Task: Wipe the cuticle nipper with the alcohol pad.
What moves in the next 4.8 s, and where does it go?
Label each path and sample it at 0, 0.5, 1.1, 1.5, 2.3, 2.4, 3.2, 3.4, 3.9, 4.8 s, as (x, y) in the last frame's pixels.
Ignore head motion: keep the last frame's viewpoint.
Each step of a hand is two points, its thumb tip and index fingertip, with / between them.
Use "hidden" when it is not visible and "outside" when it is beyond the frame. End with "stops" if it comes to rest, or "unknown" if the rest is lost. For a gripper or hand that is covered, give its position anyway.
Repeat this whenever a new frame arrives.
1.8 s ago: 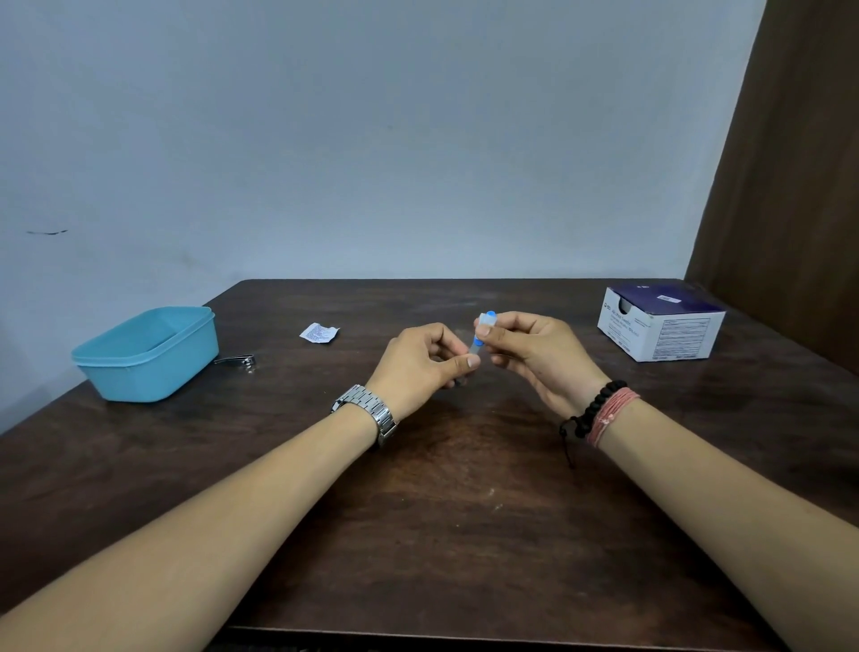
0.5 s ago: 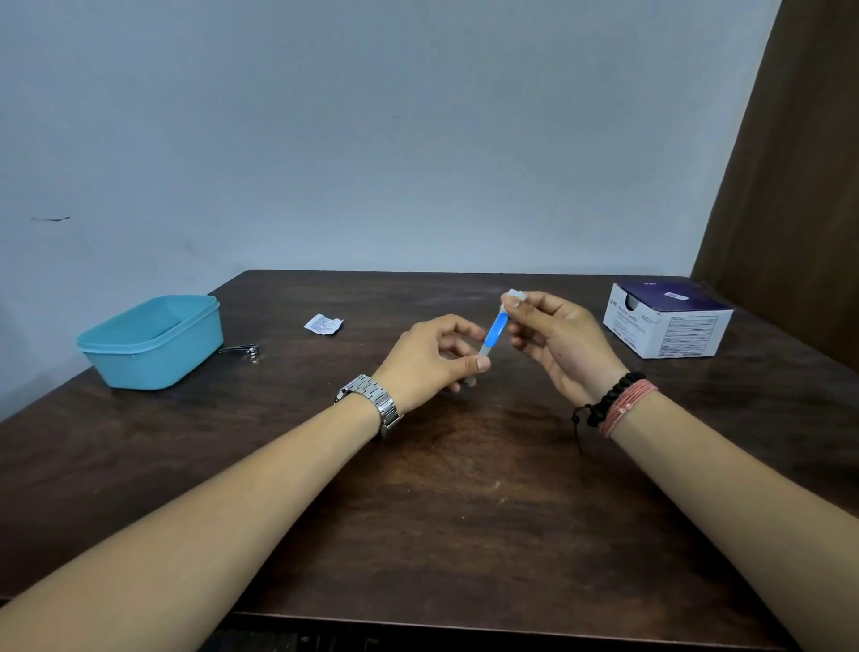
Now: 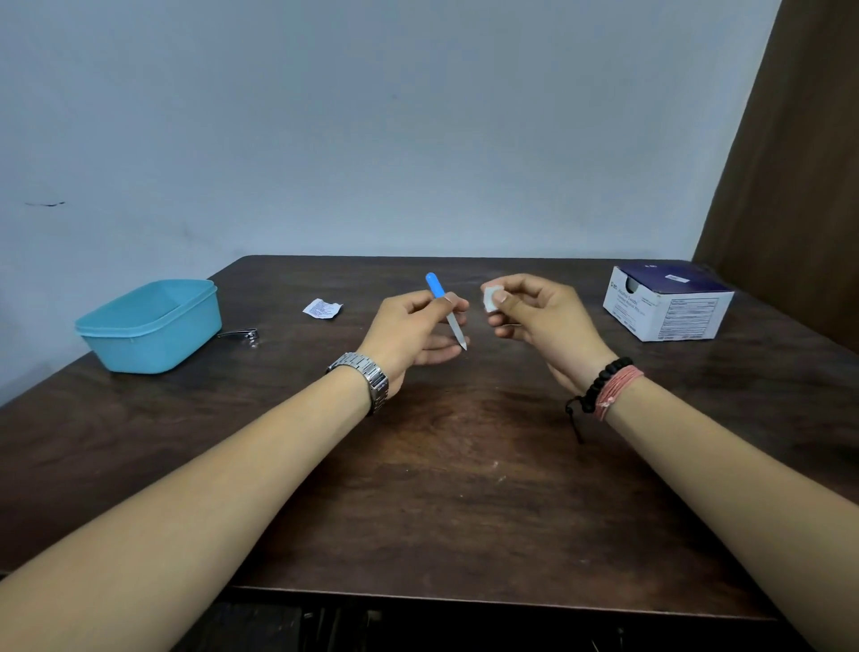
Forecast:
blue-handled nail file: (447, 309) (447, 305) (470, 314) (476, 312) stops
white alcohol pad: (491, 298) (478, 310) (478, 313) (486, 312) (513, 303) (516, 302) (490, 310) (500, 307) (512, 302) (507, 305)
right hand: (495, 294)/(484, 292) (481, 305)/(482, 306) (479, 307)/(489, 314) (488, 305)/(497, 314) (516, 296)/(523, 306) (520, 295)/(528, 305) (493, 303)/(503, 312) (503, 298)/(513, 309) (515, 293)/(525, 305) (510, 296)/(520, 306)

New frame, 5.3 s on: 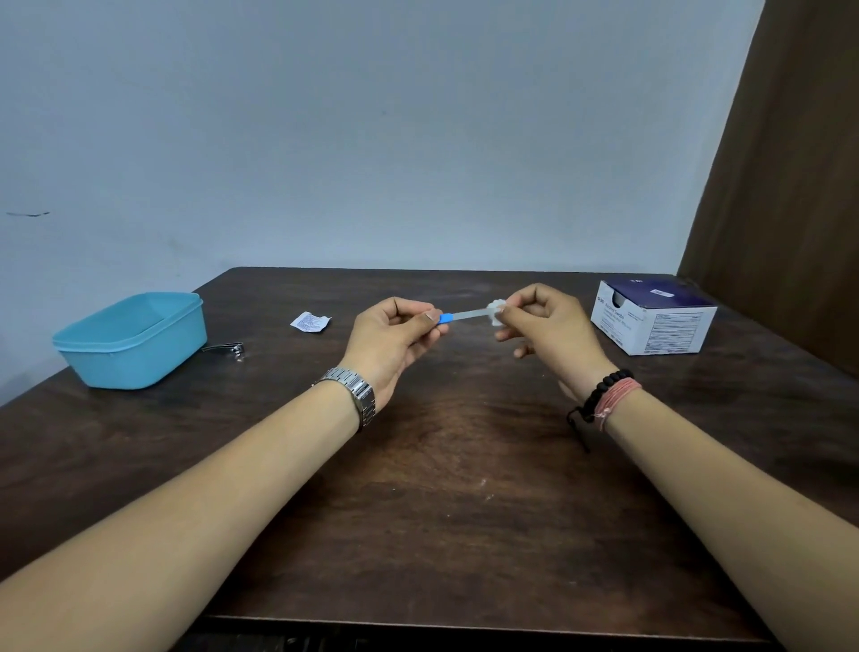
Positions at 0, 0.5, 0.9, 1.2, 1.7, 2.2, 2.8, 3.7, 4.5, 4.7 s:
blue-handled nail file: (459, 317) (472, 329) (459, 328) (465, 341) (472, 336) (475, 332) (467, 326) (469, 328) (478, 333) (469, 330)
white alcohol pad: (497, 312) (496, 301) (473, 317) (467, 333) (480, 324) (493, 317) (486, 313) (492, 309) (504, 312) (500, 306)
left hand: (436, 318)/(435, 312) (446, 329)/(457, 338) (436, 336)/(452, 333) (458, 342)/(467, 337) (457, 340)/(466, 334) (458, 337)/(467, 333) (449, 332)/(459, 330) (449, 335)/(458, 334) stops
right hand: (497, 307)/(509, 311) (499, 300)/(505, 301) (473, 311)/(484, 317) (471, 329)/(483, 337) (484, 320)/(495, 329) (497, 310)/(507, 321) (489, 307)/(501, 316) (494, 303)/(504, 309) (506, 304)/(516, 311) (504, 298)/(514, 307)

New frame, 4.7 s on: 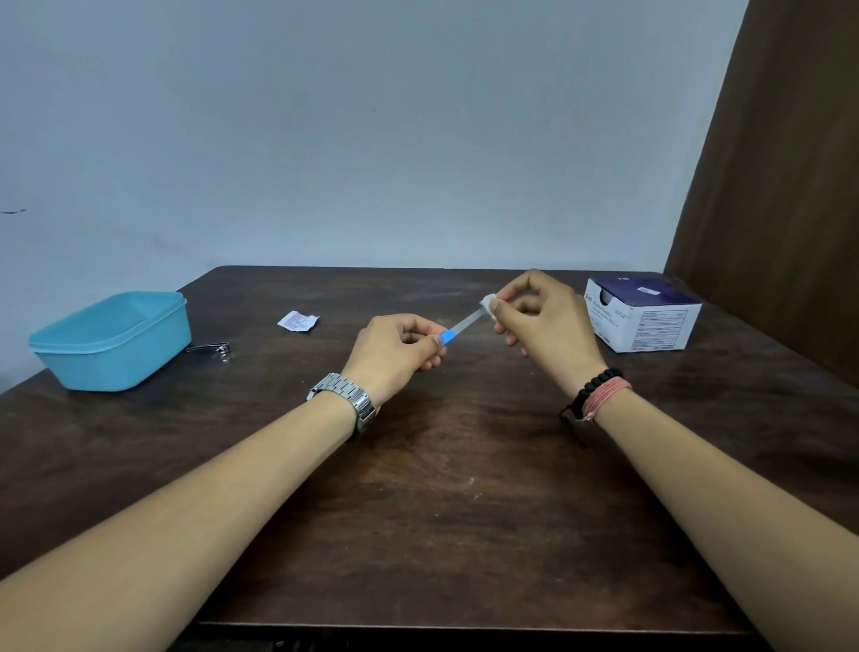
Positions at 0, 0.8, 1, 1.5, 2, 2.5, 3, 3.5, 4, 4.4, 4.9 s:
white alcohol pad: (489, 304) (502, 303) (478, 309) (484, 312) (480, 308) (454, 327) (487, 310) (463, 325) (456, 334) stops
left hand: (438, 335)/(445, 335) (438, 334)/(447, 333) (433, 333)/(442, 331) (446, 342)/(451, 331) (445, 337)/(445, 323) (440, 324)/(444, 325) (446, 328)/(446, 324) (444, 327)/(445, 321) (433, 317)/(434, 303) (450, 333)/(455, 311) (459, 355)/(474, 334)
right hand: (492, 296)/(502, 304) (505, 295)/(512, 302) (483, 306)/(489, 309) (487, 306)/(496, 312) (482, 302)/(493, 308) (460, 327)/(469, 329) (493, 303)/(503, 311) (467, 321)/(476, 325) (457, 332)/(465, 334) (449, 337)/(456, 338) (457, 325)/(467, 328)

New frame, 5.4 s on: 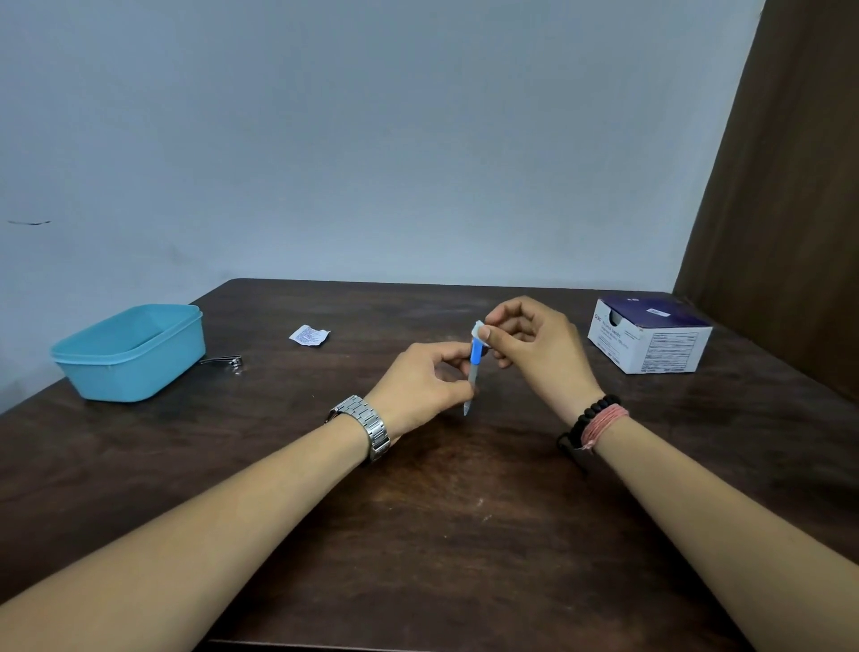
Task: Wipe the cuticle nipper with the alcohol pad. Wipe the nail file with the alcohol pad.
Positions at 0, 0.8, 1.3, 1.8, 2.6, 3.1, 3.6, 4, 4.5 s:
blue-handled nail file: (474, 370) (469, 364) (468, 361) (471, 360) (322, 273) hidden hidden hidden hidden
white alcohol pad: (479, 332) (470, 334) (467, 333) (474, 334) (475, 346) (453, 364) (473, 353) (461, 352) hidden
metal cuticle nipper (clipper): (225, 363) (225, 363) (225, 363) (225, 363) (225, 363) (225, 363) (298, 353) (358, 345) (437, 335)
left hand: (476, 386)/(493, 353) (467, 379)/(466, 335) (471, 377)/(465, 338) (469, 376)/(460, 331) (316, 281)/(315, 265) (125, 344)/(134, 333) (243, 337)/(261, 330) (266, 341)/(279, 341) (435, 323)/(449, 319)
right hand: (480, 328)/(490, 325) (482, 340)/(469, 333) (474, 341)/(464, 332) (475, 335)/(473, 338) (477, 345)/(465, 346) (449, 362)/(454, 362) (464, 364)/(461, 350) (466, 349)/(458, 347) (481, 356)/(457, 350)

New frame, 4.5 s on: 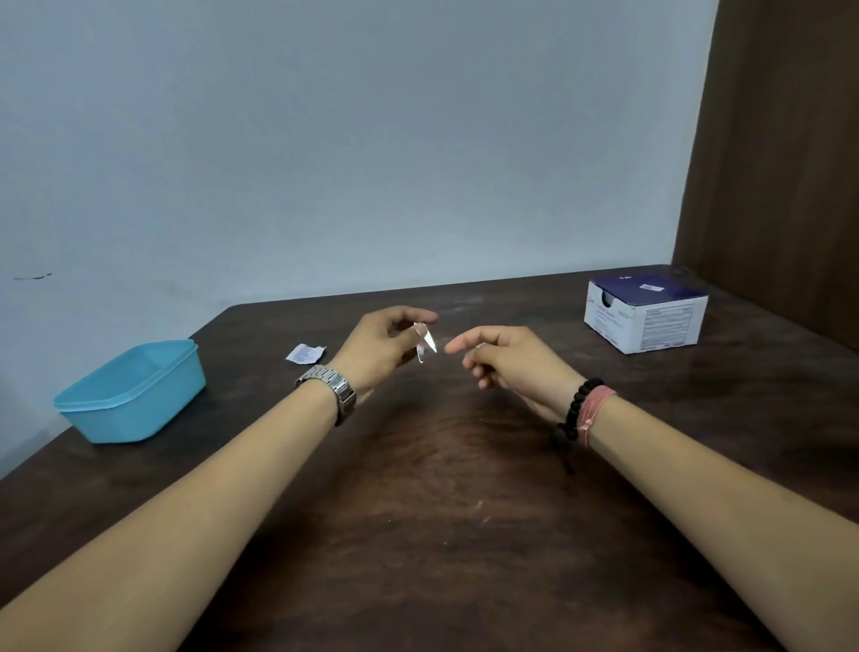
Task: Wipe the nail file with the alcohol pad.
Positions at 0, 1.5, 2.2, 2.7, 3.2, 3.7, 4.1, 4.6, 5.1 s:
white alcohol pad: hidden (476, 345) (462, 334) (458, 337) (463, 338) (460, 340) (460, 339) (464, 328) (480, 311)
metal cuticle nipper (clipper): (424, 340) (441, 356) (452, 365) (452, 359) (453, 357) (451, 360) (452, 361) (451, 357) (442, 351)
left hand: (424, 328)/(437, 322) (447, 353)/(443, 345) (455, 350)/(461, 354) (452, 348)/(453, 353) (450, 351)/(454, 341) (449, 350)/(452, 341) (450, 350)/(455, 343) (447, 352)/(453, 344) (441, 353)/(456, 344)
right hand: (473, 355)/(447, 352) (468, 343)/(457, 331) (460, 338)/(448, 319) (454, 348)/(446, 342) (456, 349)/(449, 342) (460, 349)/(457, 343) (459, 345)/(455, 339) (463, 332)/(458, 329) (487, 307)/(477, 308)

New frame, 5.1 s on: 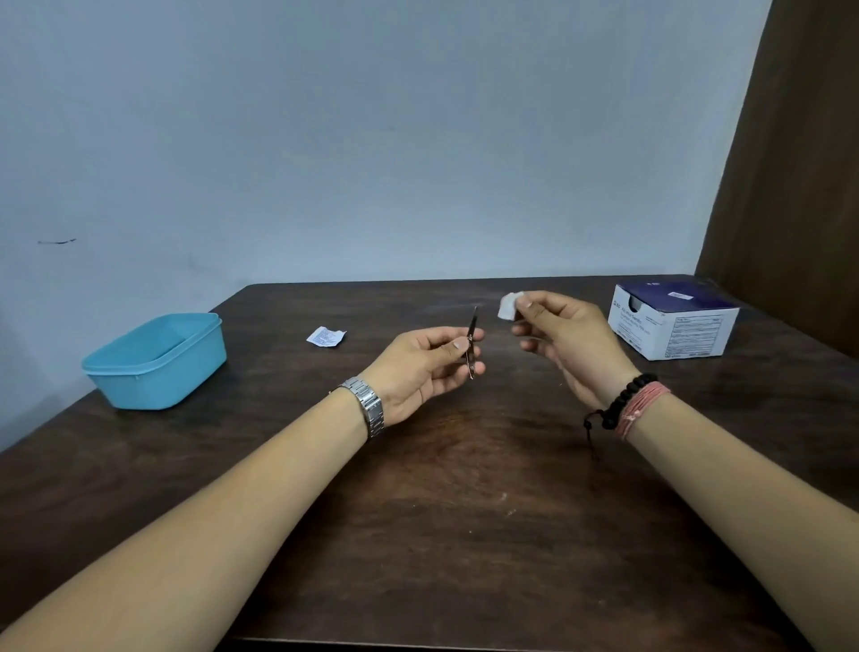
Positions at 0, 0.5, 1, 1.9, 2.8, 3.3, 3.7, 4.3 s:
white alcohol pad: (510, 305) (485, 347) (480, 347) (493, 321) (493, 327) (511, 319) (526, 310) (517, 326)
metal cuticle nipper (clipper): (471, 341) (470, 340) (472, 345) (481, 324) (479, 332) (484, 330) (488, 326) (475, 327)
left hand: (468, 345)/(483, 337) (470, 346)/(478, 330) (474, 347)/(483, 335) (471, 327)/(477, 326) (471, 332)/(476, 332) (472, 331)/(475, 334) (469, 326)/(472, 326) (464, 324)/(466, 324)
right hand: (517, 302)/(508, 301) (492, 337)/(483, 341) (478, 351)/(477, 343) (487, 325)/(482, 323) (484, 339)/(475, 328) (496, 330)/(491, 321) (514, 315)/(506, 312) (510, 340)/(495, 315)

